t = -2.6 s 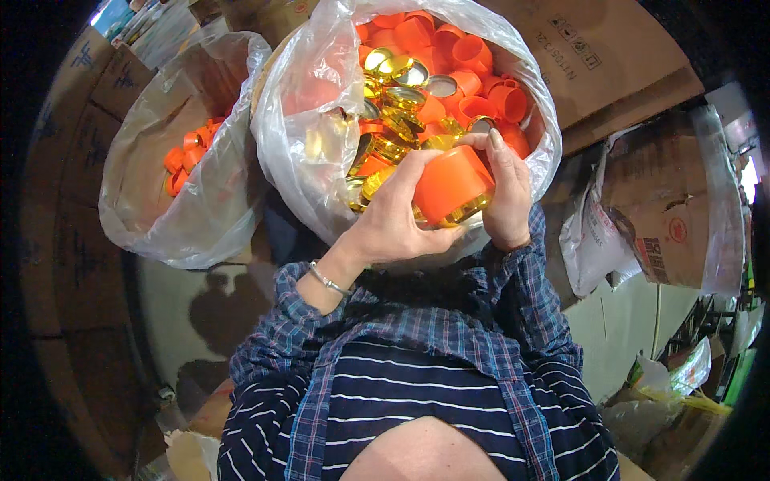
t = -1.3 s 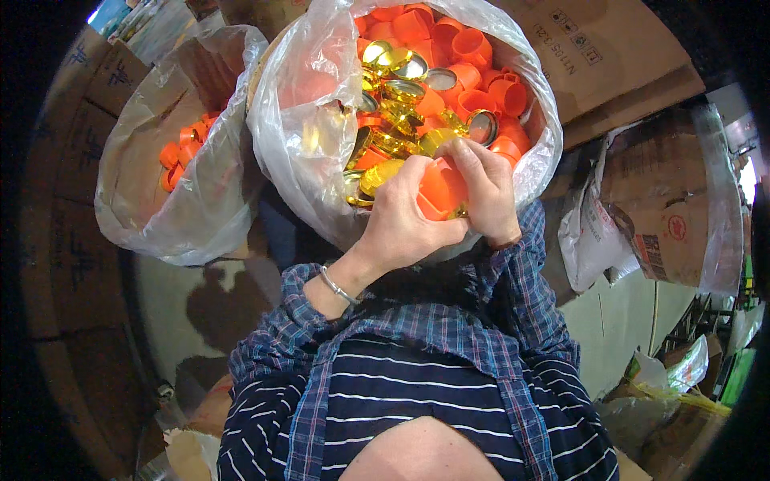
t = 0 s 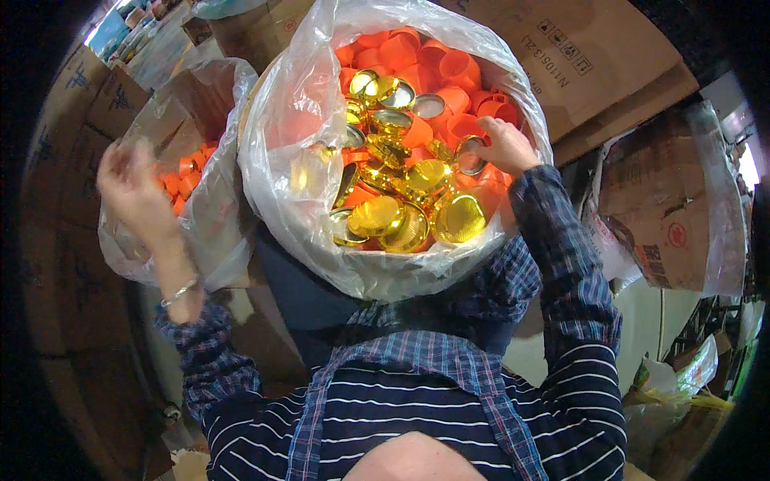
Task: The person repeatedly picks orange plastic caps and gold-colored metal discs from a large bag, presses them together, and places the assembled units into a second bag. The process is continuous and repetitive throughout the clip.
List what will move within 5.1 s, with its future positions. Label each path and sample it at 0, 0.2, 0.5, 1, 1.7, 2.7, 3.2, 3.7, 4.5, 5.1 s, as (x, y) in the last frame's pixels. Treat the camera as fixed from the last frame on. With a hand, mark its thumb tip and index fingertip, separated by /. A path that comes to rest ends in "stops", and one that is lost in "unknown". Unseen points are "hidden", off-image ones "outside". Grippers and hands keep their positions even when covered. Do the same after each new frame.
orange plastic cap: hidden hidden (471, 132) (402, 100) (371, 196) (419, 203) (403, 210) (237, 148) hidden hidden
gold metal disc: (472, 155) (467, 155) (503, 159) (465, 153) (381, 195) (410, 203) (423, 207) (266, 141) hidden hidden
orange plastic cap: hidden hidden hidden hidden hidden hidden hidden hidden (392, 153) (370, 187)
left hand: (138, 146)/(130, 143) (375, 125)/(373, 120) (461, 141)/(462, 139) (407, 109)/(389, 109) (336, 175)/(361, 155) (434, 241)/(423, 206) (395, 214)/(417, 195) (234, 150)/(225, 130) (382, 156)/(389, 135) (342, 176)/(358, 157)
right hand: (475, 147)/(480, 123) (471, 147)/(472, 137) (519, 151)/(514, 142) (476, 141)/(476, 144) (382, 213)/(413, 185) (448, 181)/(430, 165) (420, 185)/(423, 163) (402, 145)/(410, 113) (434, 119)/(430, 125) (479, 129)/(488, 120)

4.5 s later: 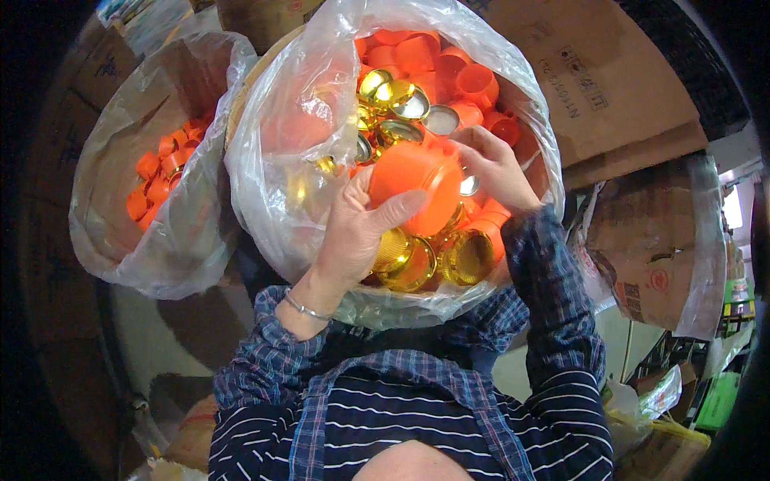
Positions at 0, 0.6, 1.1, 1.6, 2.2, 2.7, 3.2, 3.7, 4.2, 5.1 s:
orange plastic cap: (415, 188) (386, 223) (404, 259) (399, 264) (427, 243) (432, 242) (419, 241) (106, 162) hidden hidden
gold metal disc: hidden (475, 156) (447, 258) (434, 265) hidden hidden (456, 238) (130, 147) hidden hidden
gold metal disc: (440, 120) (440, 120) (440, 120) (440, 120) (440, 120) (440, 120) (440, 120) (440, 120) (464, 96) (483, 162)
left hand: (407, 192)/(412, 163) (356, 209)/(374, 184) (385, 235)/(411, 209) (383, 248)/(402, 220) (450, 292)/(442, 265) (473, 299)/(454, 247) (416, 273)/(424, 222) (91, 169)/(88, 155) (215, 208)/(220, 196) (365, 263)/(367, 257)
right hand: (456, 145)/(447, 147) (493, 156)/(503, 148) (439, 273)/(460, 234) (417, 293)/(444, 222) (462, 222)/(448, 201) (473, 203)/(439, 192) (453, 212)/(446, 183) (446, 144)/(446, 119) (464, 101)/(469, 95) (482, 106)/(481, 103)

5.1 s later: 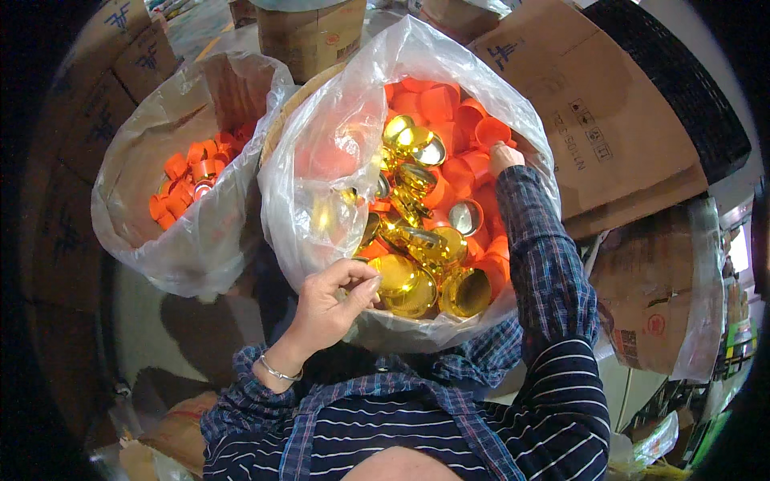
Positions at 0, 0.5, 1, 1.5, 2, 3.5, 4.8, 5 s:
orange plastic cap: (492, 135) (440, 251) (407, 281) (404, 293) (401, 292) (213, 184) hidden hidden
gold metal disc: (486, 204) (492, 291) (436, 299) (424, 311) (425, 314) (254, 192) hidden hidden
gold metal disc: (466, 218) (466, 218) (466, 218) (466, 218) (466, 218) (466, 218) (451, 302) (427, 284)
left hand: (374, 284)/(377, 280) (367, 227)/(398, 215) (398, 257)/(406, 245) (404, 259)/(412, 250) (386, 247)/(409, 241) (191, 178)/(203, 166) (412, 301)/(415, 250) (393, 276)/(418, 256)
right hand: (494, 157)/(494, 154) (513, 272)/(492, 249) (456, 255)/(464, 225) (416, 302)/(439, 254) (416, 305)/(438, 261) (423, 227)/(438, 183) (424, 271)/(417, 251) (435, 271)/(434, 258)

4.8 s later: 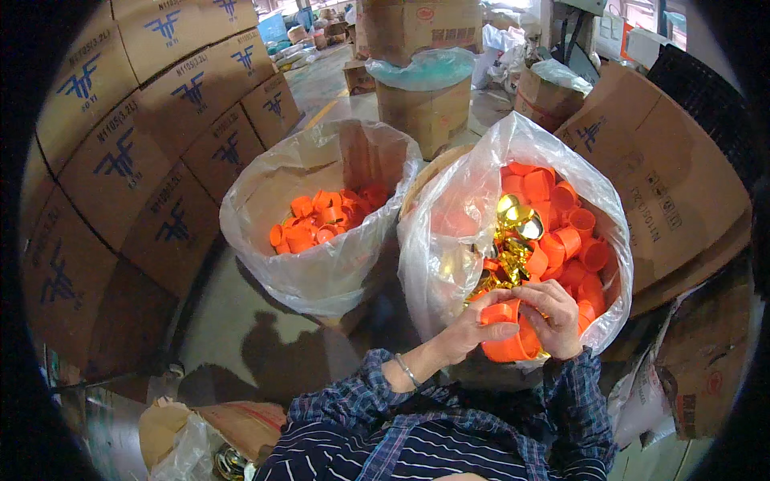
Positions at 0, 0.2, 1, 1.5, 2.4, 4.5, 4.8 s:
orange plastic cap: (508, 331) (504, 331) (501, 320) (503, 315) (513, 313) (531, 299) (529, 312)
gold metal disc: (538, 340) (520, 326) (527, 366) (537, 321) (539, 310) (552, 311) (539, 332)
left hand: (512, 325)/(516, 294) (500, 306)/(518, 298) (484, 309)/(495, 284) (494, 306)/(497, 293) (504, 311)/(509, 304) (540, 319)/(531, 290) (538, 345)/(530, 295)
right hand: (521, 308)/(519, 289) (530, 310)/(530, 297) (529, 340)/(535, 333) (542, 315)/(559, 314) (531, 316)/(539, 286) (568, 276)/(540, 269) (561, 285)/(542, 282)

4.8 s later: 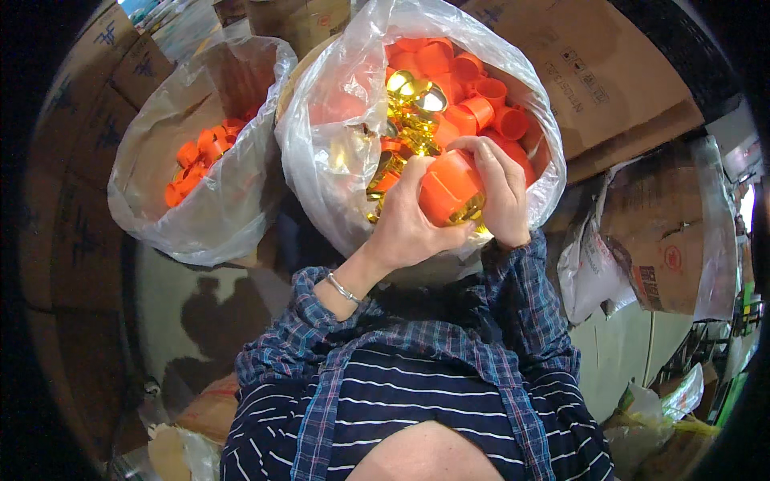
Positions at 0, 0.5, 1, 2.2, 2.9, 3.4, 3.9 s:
gold metal disc: (467, 209) (468, 214) (452, 218) (480, 181) (463, 221) (456, 225) (463, 227)
left hand: (469, 225)/(444, 168) (475, 231)/(448, 170) (465, 227)/(438, 170) (449, 224)/(452, 196) (418, 197)/(433, 185) (463, 235)/(437, 169) (471, 232)/(439, 178)
right hand: (482, 149)/(456, 150) (498, 141)/(460, 144) (457, 162)/(449, 160) (482, 174)/(466, 151) (482, 163)/(453, 156) (483, 168)/(460, 155) (499, 151)/(462, 148)

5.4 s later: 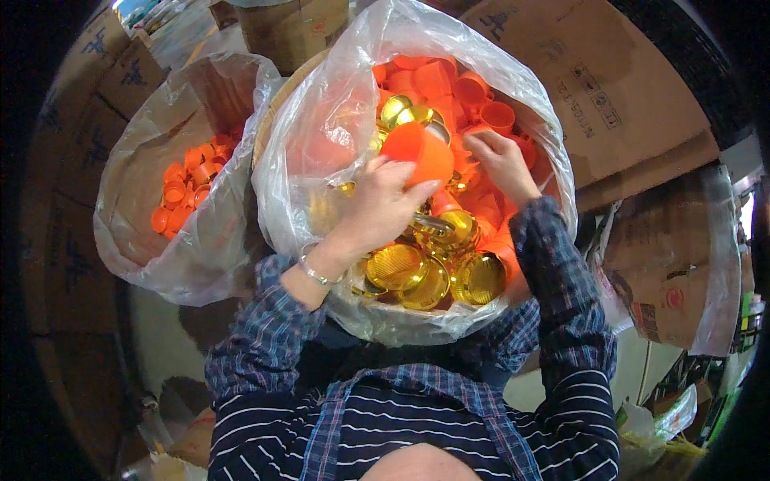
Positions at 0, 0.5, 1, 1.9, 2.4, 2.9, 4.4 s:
orange plastic cap: (417, 156) (364, 199) (385, 258) (426, 261) (407, 275) (223, 182) hidden
gold metal disc: hidden (448, 146) (420, 261) (437, 264) (446, 266) (263, 172) hidden
gold metal disc: hidden (439, 164) (439, 164) (439, 164) (439, 164) (439, 164) (423, 189)
left hand: (430, 187)/(424, 172) (329, 186)/(352, 169) (353, 225)/(389, 200) (434, 284)/(432, 243) (388, 276)/(416, 245) (218, 194)/(206, 171) (347, 203)/(362, 176)
right hand: (463, 144)/(463, 140) (449, 143)/(456, 133) (394, 270)/(419, 195) (447, 241)/(437, 207) (434, 261)/(447, 221) (460, 218)/(456, 196) (452, 172)/(443, 148)

